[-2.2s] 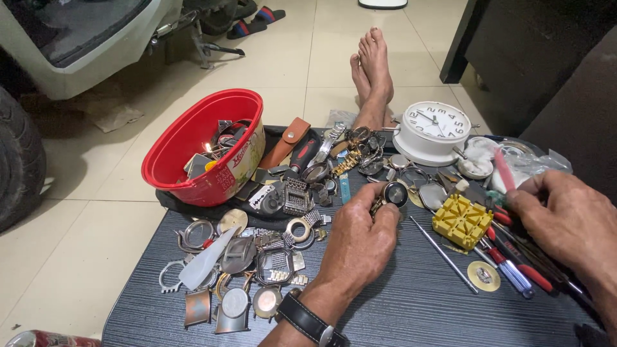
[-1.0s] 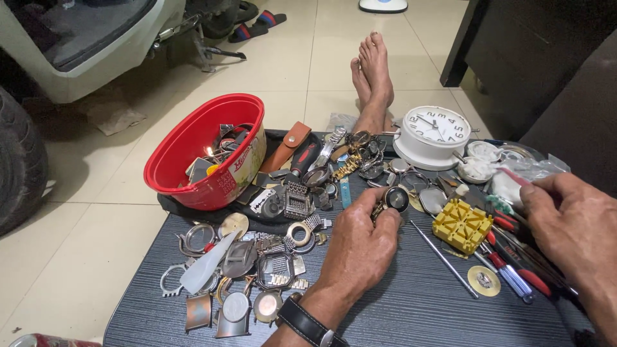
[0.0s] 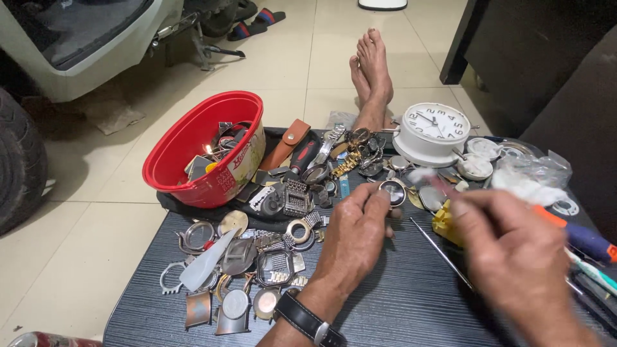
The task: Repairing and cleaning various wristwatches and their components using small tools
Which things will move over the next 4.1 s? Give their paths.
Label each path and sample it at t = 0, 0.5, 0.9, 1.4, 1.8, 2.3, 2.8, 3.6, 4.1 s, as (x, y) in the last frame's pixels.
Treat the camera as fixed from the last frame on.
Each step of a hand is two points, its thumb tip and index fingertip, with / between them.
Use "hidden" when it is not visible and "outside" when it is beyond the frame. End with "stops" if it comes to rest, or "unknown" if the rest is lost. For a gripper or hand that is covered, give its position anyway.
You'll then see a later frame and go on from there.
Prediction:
wristwatch with dark dial and metal band: (391, 193) (376, 185) (379, 185) (383, 188) (385, 191) (386, 191) (388, 191) stops
pink tweezers: (443, 188) (411, 211) (403, 215) (412, 212) (503, 172) (498, 166) (504, 167) (521, 159) (494, 173)
white cotton wad: (482, 148) (482, 148) (482, 148) (482, 148) (482, 148) (479, 153) (481, 151) (484, 152) (475, 162)
left hand: (386, 195)/(394, 194) (370, 187)/(385, 190) (371, 187)/(385, 191) (377, 185)/(387, 194) (379, 186)/(387, 196) (379, 186)/(387, 194) (382, 186)/(391, 197) (383, 189)/(390, 196) (386, 190)/(392, 201)
right hand: (461, 210)/(460, 205) (427, 239)/(429, 231) (413, 235)/(412, 224) (420, 235)/(423, 226) (516, 181)/(529, 182) (518, 175)/(524, 175) (516, 175)/(530, 177) (536, 170)/(542, 168) (505, 182)/(515, 178)

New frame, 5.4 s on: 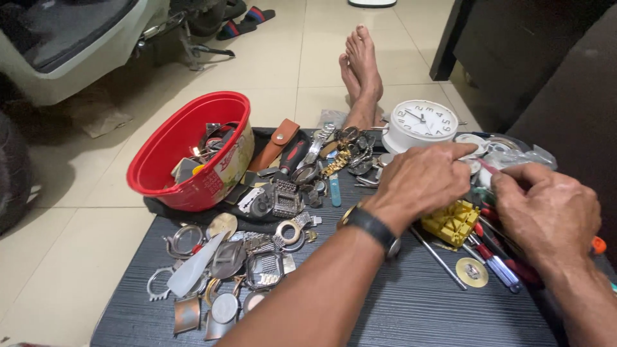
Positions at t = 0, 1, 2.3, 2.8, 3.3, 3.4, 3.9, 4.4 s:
pink tweezers: (491, 170) (493, 170) (518, 154) (429, 190) (421, 213) (417, 215) (402, 201) (429, 217)
white cotton wad: (474, 167) hidden (502, 130) (418, 164) (386, 173) (386, 172) (381, 181) (353, 191)
left hand: (455, 174)/(472, 152) (467, 162)/(455, 148) (473, 157)/(471, 148) (402, 159)/(411, 173) (378, 171)/(389, 172) (376, 171)/(393, 178) (367, 173)/(384, 169) (374, 178)/(378, 180)
right hand: (506, 179)/(512, 179) (505, 181)/(512, 180) (532, 172)/(536, 172) (444, 208)/(445, 201) (420, 226)/(426, 210) (411, 225)/(419, 208) (416, 224)/(415, 216) (432, 233)/(436, 217)

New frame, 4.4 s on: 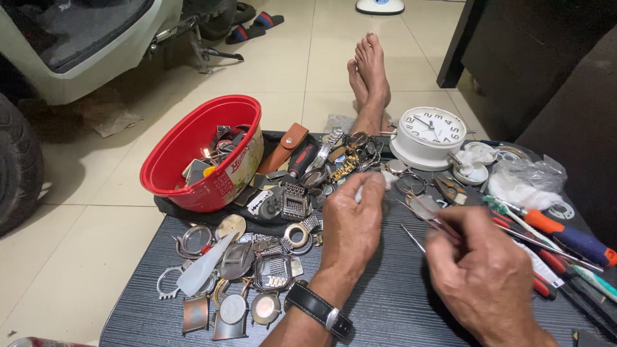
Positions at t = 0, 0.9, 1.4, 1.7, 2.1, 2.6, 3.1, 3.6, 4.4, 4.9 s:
pink tweezers: (436, 221) (415, 221) (404, 221) (424, 210) (412, 202) (406, 209) (401, 215) (420, 207) (411, 214) (411, 208)
white cotton wad: (362, 193) (366, 195) (358, 195) (361, 195) (393, 185) (397, 197) (405, 195) (411, 193) (394, 189) (399, 192)
yellow plastic watch holder block: hidden (502, 186) (502, 199) stops
left hand: (382, 180)/(385, 183) (387, 180)/(393, 183) (378, 178)/(386, 185) (380, 180)/(388, 187) (383, 182)/(391, 191) (384, 184)/(391, 212) (388, 183)/(393, 212) (394, 185)/(404, 183) (379, 185)/(392, 195) (383, 180)/(394, 207)
right hand: (439, 237)/(443, 221) (471, 200)/(517, 163) (411, 237)/(411, 236) (431, 226)/(438, 229) (422, 225)/(423, 221) (414, 229)/(411, 224) (402, 234)/(402, 222) (426, 223)/(427, 221) (412, 232)/(418, 223) (419, 226)/(420, 224)

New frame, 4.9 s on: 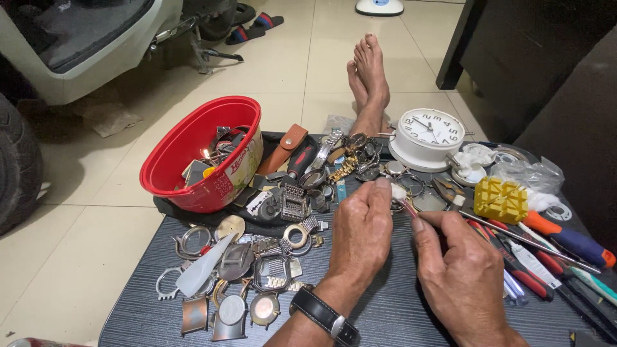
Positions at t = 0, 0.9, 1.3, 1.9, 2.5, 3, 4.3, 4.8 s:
wristwatch with dark dial and metal band: (396, 203) (397, 204) (396, 203) (396, 200) (405, 204) (406, 209) (409, 199) (405, 195)
pink tweezers: (411, 209) (410, 211) (415, 205) (420, 209) (419, 207) (426, 211) (422, 212) (432, 208)
white cotton wad: (398, 193) (397, 193) (398, 194) (404, 199) (407, 196) (407, 202) (404, 198) (415, 196)
left hand: (383, 181)/(393, 208) (389, 193)/(391, 186) (386, 194)/(396, 186) (391, 220)/(398, 183) (397, 197)/(408, 190) (394, 200)/(407, 196) (398, 214)/(401, 195) (397, 214)/(395, 186)
right hand: (418, 227)/(419, 225) (417, 233)/(418, 225) (424, 228)/(425, 218) (431, 228)/(431, 221) (428, 228)/(427, 221) (433, 233)/(435, 221) (433, 227)/(434, 222) (444, 224)/(446, 220)

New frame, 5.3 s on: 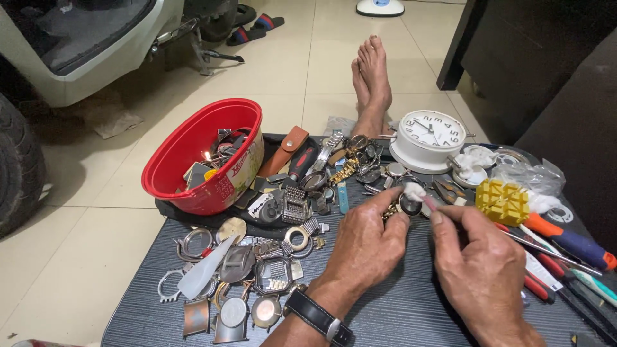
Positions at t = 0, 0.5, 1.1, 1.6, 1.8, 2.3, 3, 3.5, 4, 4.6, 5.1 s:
wristwatch with dark dial and metal band: (408, 202) (407, 201) (396, 188) (403, 197) (405, 199) (400, 199) (404, 205) (401, 197) stops
pink tweezers: (430, 204) (421, 205) (423, 210) (428, 203) (417, 211) (417, 218) (418, 215) (421, 211) (420, 209) (435, 199) (425, 204)
white cotton wad: (415, 192) (405, 193) (408, 199) (414, 190) (404, 197) (398, 200) (403, 202) (403, 198) (401, 197) (418, 187) (408, 192)
left hand: (398, 219)/(401, 193) (396, 217)/(407, 196) (389, 207)/(396, 181) (395, 213)/(402, 188) (396, 194)/(405, 197) (389, 193)/(396, 193) (394, 201)/(401, 198) (392, 211)/(395, 188) stops
right hand: (439, 221)/(439, 217) (431, 221)/(431, 217) (436, 227)/(436, 220) (438, 221)/(439, 216) (427, 230)/(426, 221) (423, 237)/(426, 220) (424, 235)/(424, 221) (434, 230)/(433, 225) (431, 226)/(431, 218) (446, 217)/(448, 212) (433, 217)/(433, 209)

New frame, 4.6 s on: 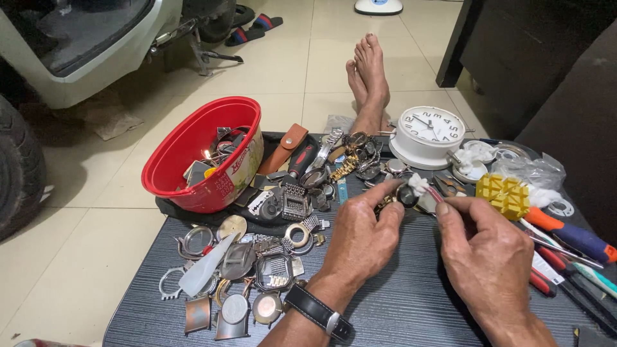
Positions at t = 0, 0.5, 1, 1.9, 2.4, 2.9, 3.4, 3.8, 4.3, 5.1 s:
pink tweezers: (435, 195) (425, 200) (432, 199) (415, 208) (423, 204) (413, 206) (419, 209) (418, 211) (427, 206) (419, 213)
white cotton wad: (417, 183) (408, 188) (415, 188) (402, 195) (410, 192) (406, 196) (401, 194) (405, 198) (412, 193) (403, 200)
left hand: (393, 210)/(403, 186) (394, 208)/(398, 184) (392, 207)/(396, 184) (391, 191)/(395, 187) (397, 207)/(399, 187) (398, 191)/(404, 196) (391, 188)/(401, 195) (396, 192)/(403, 197) (390, 203)/(393, 181) (391, 201)/(403, 192)
right hand: (447, 212)/(449, 208) (433, 212)/(433, 205) (443, 215)/(445, 211) (424, 228)/(426, 213) (433, 220)/(432, 211) (422, 224)/(422, 216) (427, 230)/(429, 214) (426, 228)/(426, 213) (442, 221)/(442, 217) (427, 231)/(426, 220)

